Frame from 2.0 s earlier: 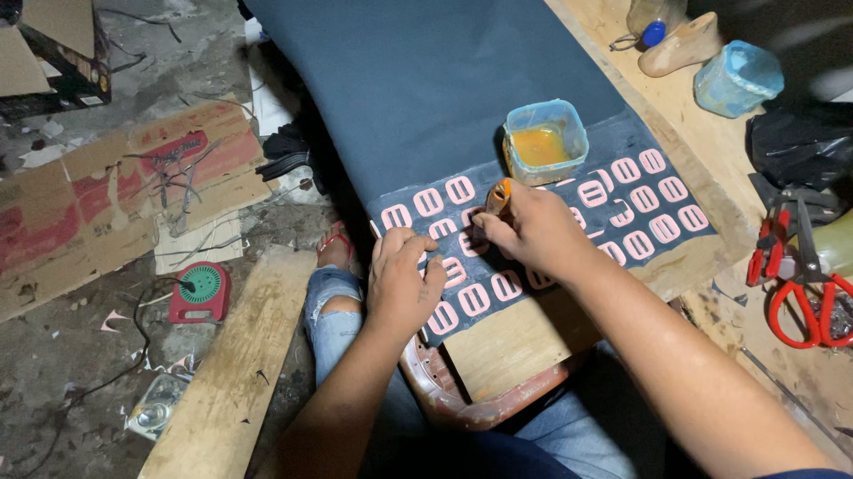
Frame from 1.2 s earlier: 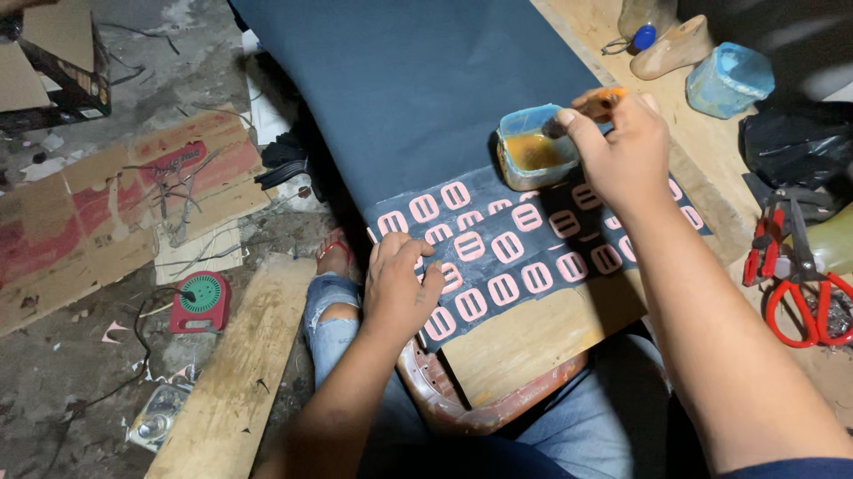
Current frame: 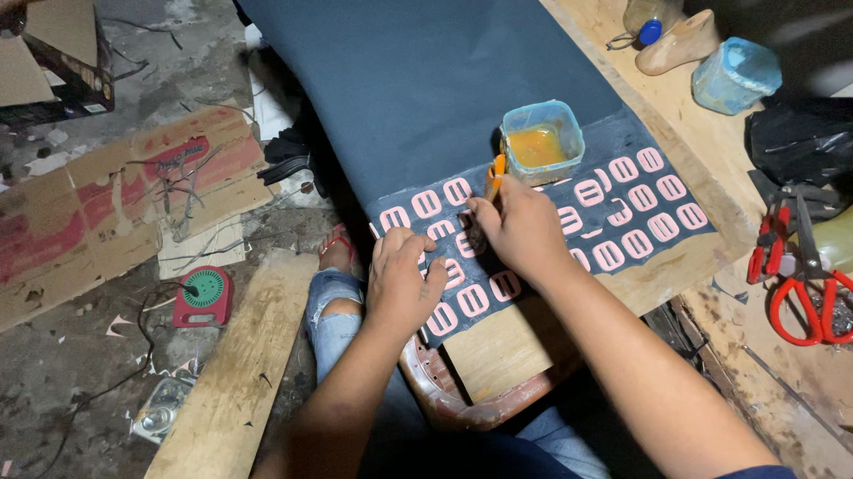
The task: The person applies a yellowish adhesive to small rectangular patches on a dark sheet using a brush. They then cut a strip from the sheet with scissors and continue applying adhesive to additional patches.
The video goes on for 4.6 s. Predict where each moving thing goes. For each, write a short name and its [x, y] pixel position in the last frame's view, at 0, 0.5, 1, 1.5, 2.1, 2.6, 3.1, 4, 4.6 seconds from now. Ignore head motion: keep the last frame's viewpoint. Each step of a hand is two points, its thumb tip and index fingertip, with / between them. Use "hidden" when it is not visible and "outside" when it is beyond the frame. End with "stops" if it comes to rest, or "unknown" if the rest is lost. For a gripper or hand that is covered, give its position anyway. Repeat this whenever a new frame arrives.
orange-handled glue brush: [490, 193] [495, 201] [475, 218] [507, 192] [517, 257] [515, 278] [517, 228] [503, 207] [588, 86]
right hand: [469, 201]/[490, 201] [479, 209]/[495, 210] [464, 230]/[476, 221] [488, 201]/[507, 196] [502, 254]/[513, 261] [503, 283]/[509, 273] [505, 233]/[507, 220] [485, 218]/[507, 205] [569, 94]/[584, 90]

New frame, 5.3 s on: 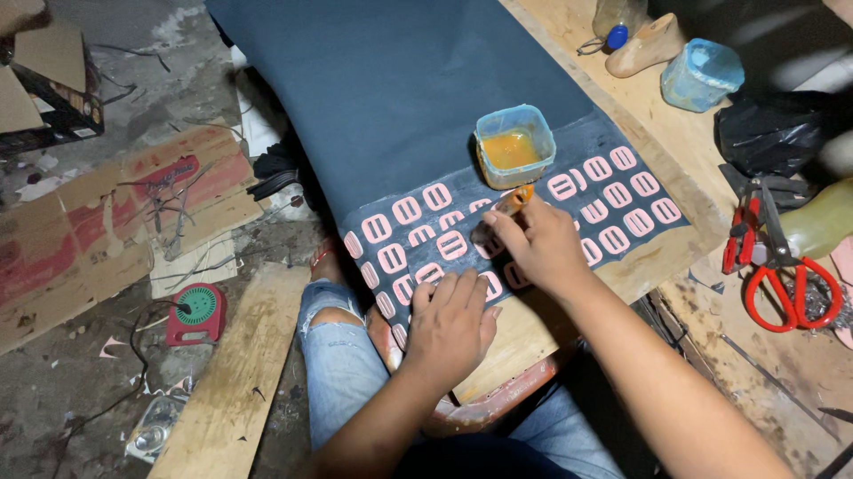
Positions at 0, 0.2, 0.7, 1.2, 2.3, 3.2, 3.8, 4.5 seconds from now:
orange-handled glue brush: [505, 209] [504, 191] [507, 222] [524, 222] [512, 254] [551, 100] [546, 224] [549, 251]
left hand: [495, 315]/[485, 279] [495, 319]/[481, 279] [500, 324]/[481, 277] [528, 368]/[485, 279] [518, 362]/[484, 282] [521, 388]/[486, 283] stops
right hand: [494, 213]/[508, 209] [489, 199]/[507, 196] [493, 227]/[509, 222] [510, 229]/[517, 224] [504, 266]/[501, 250] [530, 109]/[545, 101] [531, 228]/[540, 238] [535, 243]/[547, 251]

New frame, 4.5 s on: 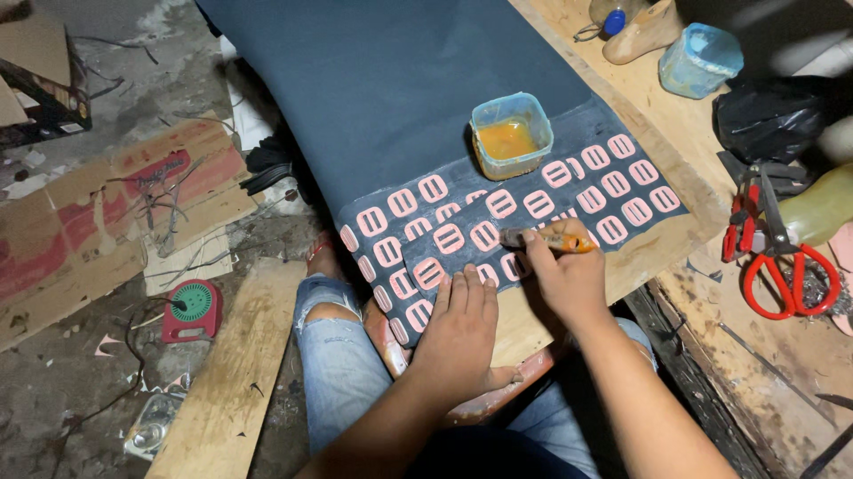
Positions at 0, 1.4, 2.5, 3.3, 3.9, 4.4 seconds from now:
orange-handled glue brush: [546, 241] [507, 245] [509, 243] [495, 207] [543, 238] [501, 229]
right hand: [532, 233]/[544, 241] [498, 254]/[496, 243] [504, 254]/[496, 245] [479, 217]/[493, 214] [520, 233]/[536, 246] [483, 233]/[493, 228]

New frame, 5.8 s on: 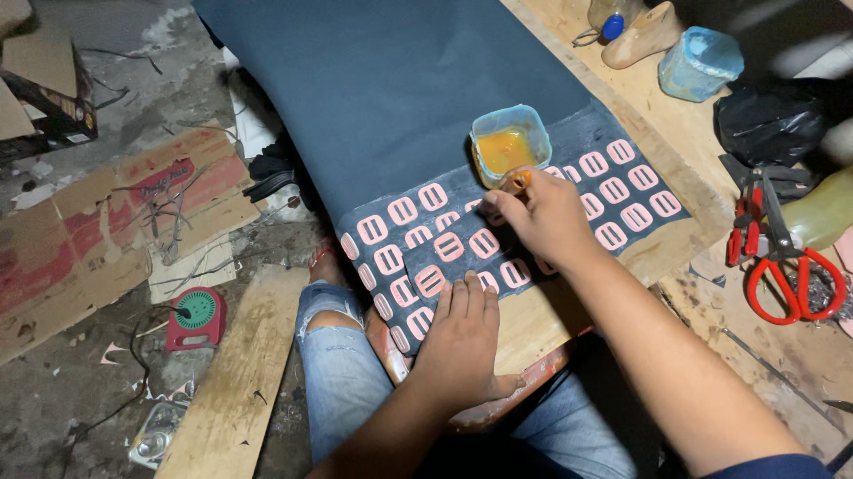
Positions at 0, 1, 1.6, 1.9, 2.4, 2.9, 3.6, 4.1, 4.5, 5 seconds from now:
orange-handled glue brush: [508, 190] [526, 184] [554, 202] [577, 141] [564, 161] [567, 207] [562, 212] [554, 218] [534, 218] [518, 203]
right hand: [492, 196]/[506, 189] [515, 192]/[521, 183] [537, 202]/[550, 200] [557, 143]/[571, 143] [555, 159]/[566, 159] [554, 201]/[569, 208] [542, 201]/[559, 215] [537, 220]/[551, 214] [521, 232]/[528, 217] [514, 213]/[516, 203]

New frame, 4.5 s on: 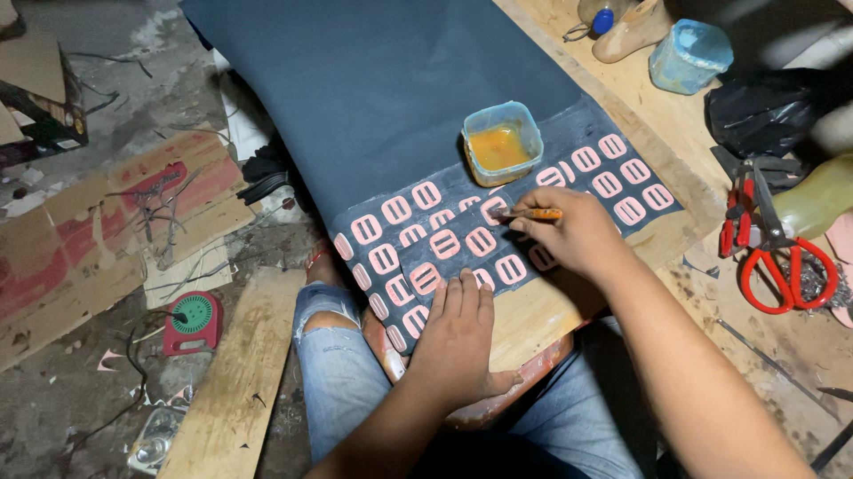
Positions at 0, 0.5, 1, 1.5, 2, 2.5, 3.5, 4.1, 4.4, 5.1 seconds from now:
orange-handled glue brush: [528, 213] [511, 199] [531, 186] [511, 121] [533, 183] [503, 186] [497, 187] [495, 195] [497, 196] [548, 174]
left hand: [515, 382]/[479, 284] [514, 381]/[479, 285] [514, 379]/[481, 282] [518, 383]/[481, 285] [493, 331]/[476, 281] [491, 326]/[474, 279] [504, 347]/[469, 290] stops
right hand: [515, 227]/[522, 213] [509, 209]/[510, 199] [522, 193]/[526, 183] [499, 121]/[510, 111] [521, 197]/[529, 183] [503, 198]/[510, 186] [491, 200]/[501, 187] [494, 209]/[504, 194] [494, 210]/[504, 197] [532, 179]/[539, 179]

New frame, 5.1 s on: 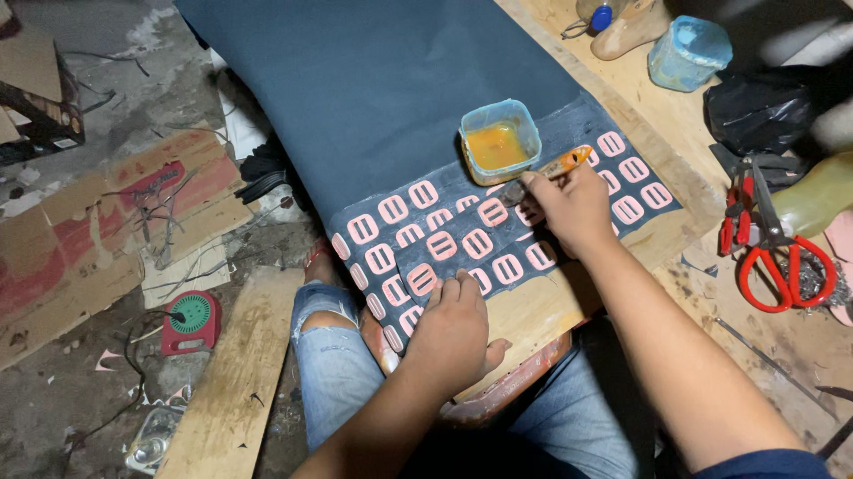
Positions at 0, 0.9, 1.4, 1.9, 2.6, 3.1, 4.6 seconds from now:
orange-handled glue brush: [546, 173] [502, 191] [526, 180] [543, 200] [557, 125] [592, 135] [571, 171]
right hand: [530, 177]/[537, 178] [486, 199]/[495, 194] [506, 186]/[521, 183] [523, 207]/[532, 202] [544, 128]/[550, 123] [580, 131]/[579, 138] [553, 173]/[578, 173]

